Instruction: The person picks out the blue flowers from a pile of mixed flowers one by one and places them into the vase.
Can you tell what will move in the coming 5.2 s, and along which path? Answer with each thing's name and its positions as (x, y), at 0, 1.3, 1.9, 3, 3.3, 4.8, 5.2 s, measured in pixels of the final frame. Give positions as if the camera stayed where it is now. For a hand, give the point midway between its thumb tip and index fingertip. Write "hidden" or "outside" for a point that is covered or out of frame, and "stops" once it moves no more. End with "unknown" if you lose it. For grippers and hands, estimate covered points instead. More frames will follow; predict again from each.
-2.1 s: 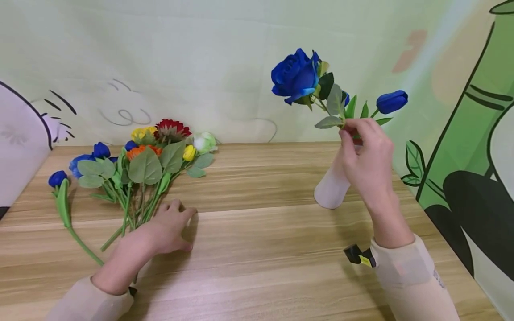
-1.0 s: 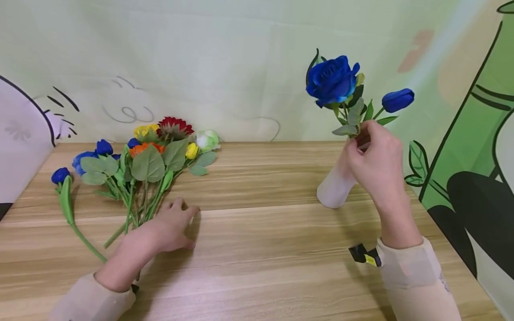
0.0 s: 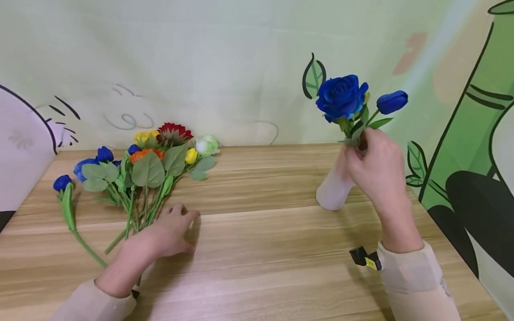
dark blue rose: (342, 99) (351, 117) (352, 117) (346, 126) (347, 128) (352, 128) (352, 128)
right hand: (345, 149) (344, 146) (343, 123) (329, 135) (331, 133) (283, 212) (286, 222)

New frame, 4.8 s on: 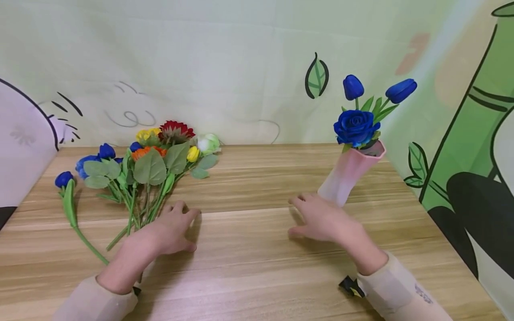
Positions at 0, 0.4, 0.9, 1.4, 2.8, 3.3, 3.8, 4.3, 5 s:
blue tulip: (135, 147) (135, 147) (135, 147) (135, 147) (135, 147) (135, 147) (137, 148) (137, 150) (137, 136)
left hand: (202, 225) (202, 225) (202, 225) (205, 211) (146, 199) (143, 198) (136, 199) (136, 197) (137, 190)
right hand: (284, 211) (287, 221) stops

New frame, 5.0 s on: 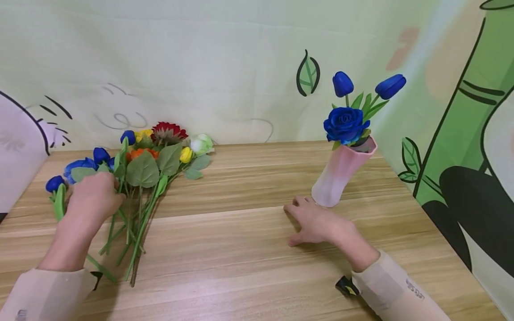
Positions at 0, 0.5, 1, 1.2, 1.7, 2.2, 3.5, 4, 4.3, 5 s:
blue tulip: (128, 138) (130, 123) (129, 100) (143, 101) (173, 98) (197, 100) (210, 92) (218, 95) (216, 102) (209, 113)
left hand: (129, 193) (127, 190) (133, 174) (142, 174) (168, 173) (193, 177) (226, 181) (232, 183) (229, 175) (228, 172)
right hand: (281, 220) (282, 220) (281, 220) (281, 220) (281, 220) (266, 215) (229, 213) (232, 213) stops

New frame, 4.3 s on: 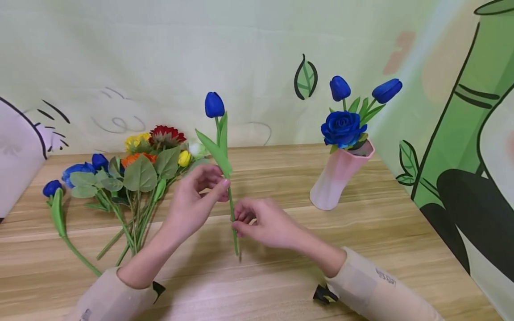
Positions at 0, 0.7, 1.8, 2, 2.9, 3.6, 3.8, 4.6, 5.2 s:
blue tulip: (214, 105) (207, 117) (207, 110) (209, 111) (196, 136) (174, 195) (176, 198) (200, 161) (245, 121)
left hand: (227, 178) (226, 175) (225, 184) (223, 188) (210, 203) (208, 204) stops
right hand: (233, 220) (234, 218) (251, 193) (255, 191) (269, 183) (274, 176) (277, 173) (298, 153) (316, 140)

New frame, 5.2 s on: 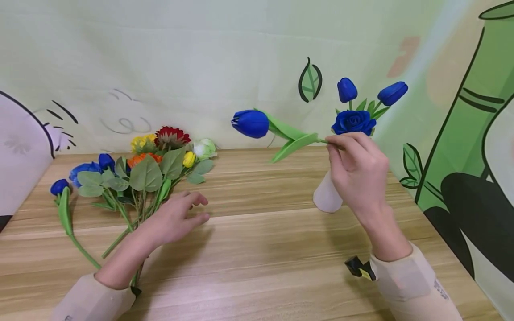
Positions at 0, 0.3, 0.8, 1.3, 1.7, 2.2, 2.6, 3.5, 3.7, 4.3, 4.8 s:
blue tulip: (251, 123) (291, 105) (333, 90) (359, 75) (346, 91) (346, 88) (352, 100) (363, 118) (364, 120) (360, 125) (361, 124)
right hand: (321, 142) (329, 141) (336, 143) (339, 139) (337, 148) (335, 140) (340, 149) (343, 149) (346, 145) (345, 149) (354, 133)

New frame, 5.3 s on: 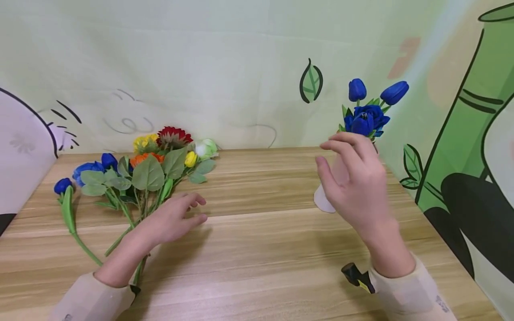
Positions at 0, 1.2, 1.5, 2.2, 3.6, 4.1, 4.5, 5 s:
lighter blue rose: (84, 171) (84, 171) (84, 171) (84, 171) (84, 171) (84, 170) (91, 164) (96, 154)
left hand: (208, 205) (198, 202) (193, 198) (162, 181) (132, 207) (132, 208) (131, 206) (131, 198)
right hand: (313, 152) (272, 199) (274, 198) stops

